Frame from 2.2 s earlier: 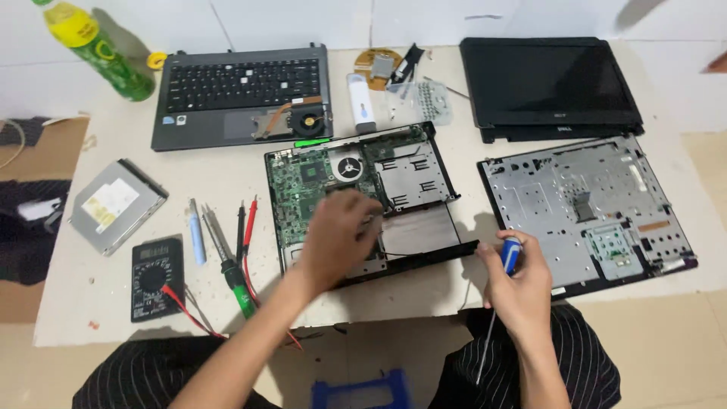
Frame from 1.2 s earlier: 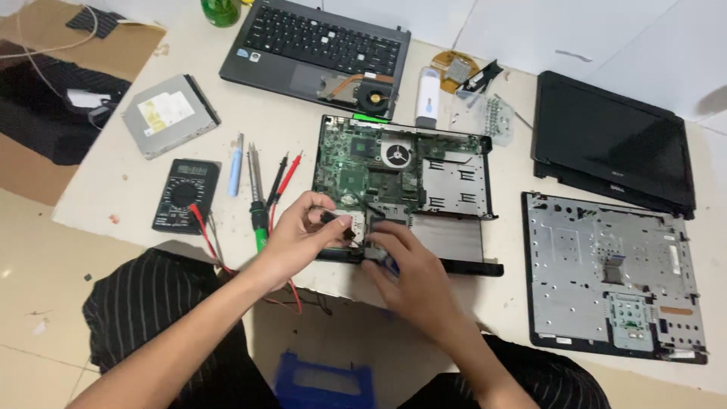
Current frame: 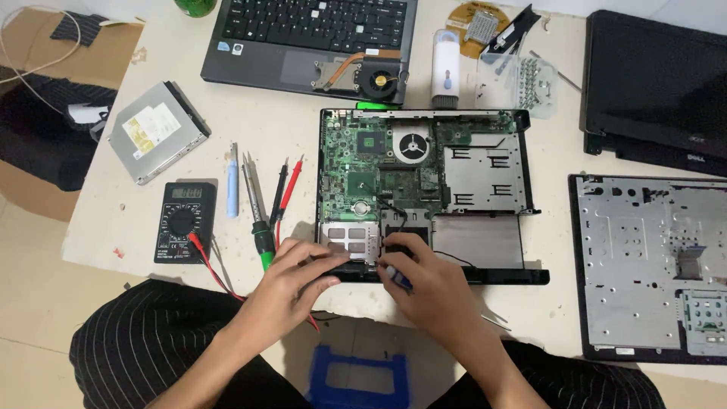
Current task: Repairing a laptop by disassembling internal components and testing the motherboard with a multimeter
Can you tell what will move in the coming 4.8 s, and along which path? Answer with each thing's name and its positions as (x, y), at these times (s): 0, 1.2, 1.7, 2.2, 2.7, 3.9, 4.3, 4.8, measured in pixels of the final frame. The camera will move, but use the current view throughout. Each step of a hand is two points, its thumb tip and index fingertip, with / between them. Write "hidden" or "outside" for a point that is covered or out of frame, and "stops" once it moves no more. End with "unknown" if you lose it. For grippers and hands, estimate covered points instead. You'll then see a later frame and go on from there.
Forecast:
blue-handled screwdriver: (423, 291) (411, 289) (408, 291) (408, 288) (411, 287) (413, 297) (420, 277) (409, 276)
small black wired speaker module: (354, 269) (355, 272) (355, 270) (355, 265) (357, 265) (360, 274) (374, 252) (366, 251)
left hand: (336, 281)/(348, 257) (335, 284)/(342, 269) (332, 282)/(346, 265) (333, 277)/(343, 264) (329, 277)/(340, 262) (337, 277)/(342, 268) (315, 256)/(321, 238) (315, 283)/(320, 262)
right hand: (382, 269)/(382, 261) (380, 277)/(376, 263) (384, 281)/(378, 267) (383, 278)/(377, 263) (381, 277)/(375, 261) (387, 283)/(383, 272) (397, 264)/(397, 253) (388, 258)/(387, 255)

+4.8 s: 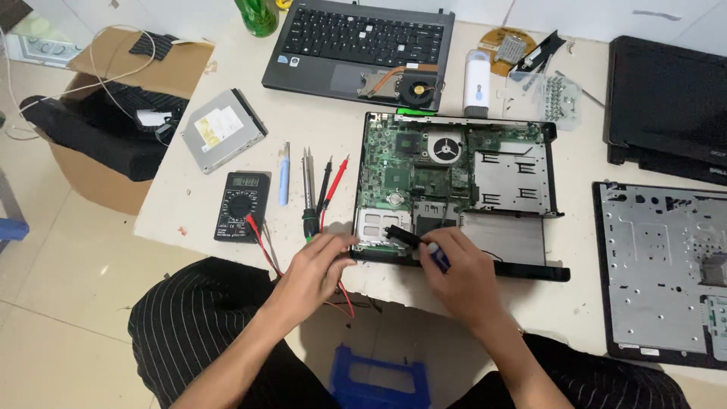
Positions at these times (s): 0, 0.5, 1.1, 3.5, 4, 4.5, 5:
blue-handled screwdriver: (442, 261) (436, 261) (473, 251) (566, 263) (629, 266) (610, 241) (629, 214)
small black wired speaker module: (403, 236) (396, 241) (432, 223) stops
left hand: (358, 260)/(363, 241) (365, 273)/(367, 269) (364, 223)/(368, 218) unknown
right hand: (423, 244)/(422, 241) (414, 247)/(416, 244) (454, 234)/(457, 224) (551, 222)/(526, 221) (694, 215)/(630, 217) (696, 205)/(641, 218) (704, 199)/(668, 209)

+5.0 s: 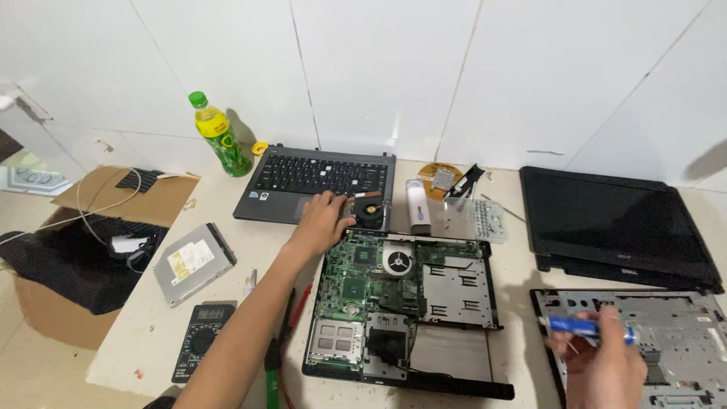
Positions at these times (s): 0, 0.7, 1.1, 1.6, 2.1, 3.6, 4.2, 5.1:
blue-handled screwdriver: (557, 324) (519, 324) stops
small black wired speaker module: (386, 343) (386, 343) (386, 343) (386, 343) (386, 343) (386, 343) (387, 350) (339, 355)
green-handled soldering iron: (274, 354) (274, 354) (275, 349) (340, 343) (271, 313) (275, 334) stops
left hand: (354, 221)/(345, 197) (269, 314)/(264, 322) (289, 341)/(268, 344) (335, 334)/(339, 337) (279, 302)/(282, 293) (267, 287)/(272, 278) (383, 365)/(392, 340) (334, 359)/(344, 348)
right hand: (607, 309)/(585, 318) (520, 343)/(518, 336) (512, 330)/(510, 325) (458, 362)/(446, 343) (463, 365)/(454, 348) (536, 338)/(528, 325) (491, 356)/(485, 336) (486, 344)/(476, 333)

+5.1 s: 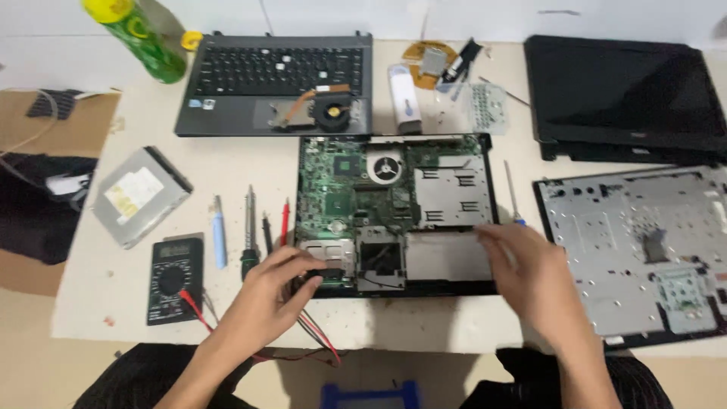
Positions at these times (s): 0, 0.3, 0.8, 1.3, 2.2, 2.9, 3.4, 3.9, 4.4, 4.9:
blue-handled screwdriver: (518, 218) (518, 218) (518, 218) (561, 192) (510, 272) (494, 273) (508, 286) (502, 279) (503, 268) (498, 272)
left hand: (319, 280)/(328, 268) (327, 287)/(336, 271) (417, 301)/(428, 288) (426, 293)/(442, 287) (434, 294)/(438, 291) (480, 297)/(482, 266) (501, 290)/(512, 272) (493, 284)/(492, 269) (502, 284)/(494, 271) (330, 305)/(334, 279)
right hand: (488, 244)/(476, 233) (503, 265)/(490, 257) (523, 241)/(531, 239) (593, 230)/(601, 211) (543, 264)/(532, 250) (474, 279)/(484, 256) (519, 289)/(523, 267) (529, 284)/(514, 259) (504, 274)/(518, 255) (504, 265)/(502, 258)

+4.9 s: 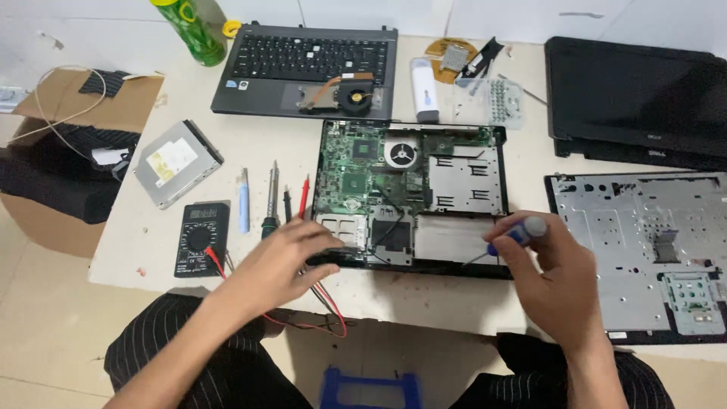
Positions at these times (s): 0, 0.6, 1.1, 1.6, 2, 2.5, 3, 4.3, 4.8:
blue-handled screwdriver: (500, 244) (468, 253) (461, 254) (466, 254) (458, 252) (388, 242) (387, 239) (370, 240) (358, 236)
left hand: (340, 268)/(346, 246) (323, 265)/(338, 248) (321, 257)/(337, 239) (313, 261)/(339, 243) (311, 258)/(333, 251) (321, 257)/(337, 246) (321, 256)/(337, 248) (323, 256)/(337, 249) (325, 255)/(340, 254)
right hand: (506, 237)/(504, 230) (476, 234)/(471, 229) (465, 241)/(464, 230) (467, 238)/(470, 229) (472, 238)/(476, 226) (391, 247)/(400, 226) (392, 243)/(402, 224) (365, 252)/(376, 218) (356, 237)/(357, 216)

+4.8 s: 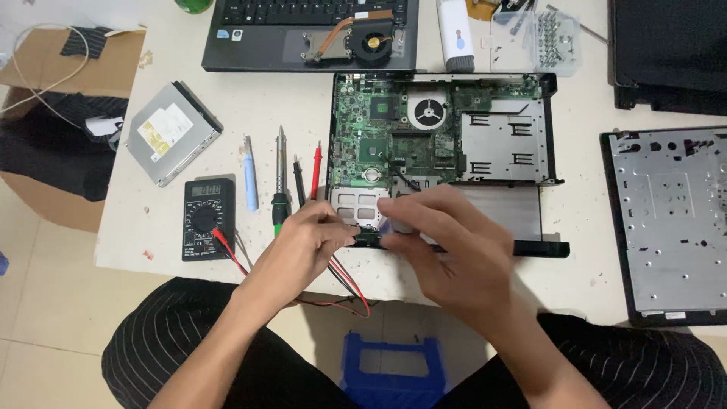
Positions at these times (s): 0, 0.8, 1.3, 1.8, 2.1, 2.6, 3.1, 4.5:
blue-handled screwdriver: (390, 227) (381, 217) (374, 217) (369, 223) (377, 222) (382, 210) (385, 218) (410, 253)
left hand: (344, 237)/(361, 236) (303, 225)/(316, 210) (315, 249)/(330, 242) (375, 251)/(371, 213) (374, 230)/(389, 223) (368, 226)/(361, 195) (374, 231)/(371, 176) (320, 251)/(345, 248)
right hand: (387, 228)/(387, 204) (401, 204)/(372, 168) (393, 222)/(376, 186) (365, 227)/(354, 193) (380, 230)/(362, 198) (388, 215)/(369, 176) (363, 239)/(370, 195) (438, 264)/(458, 249)

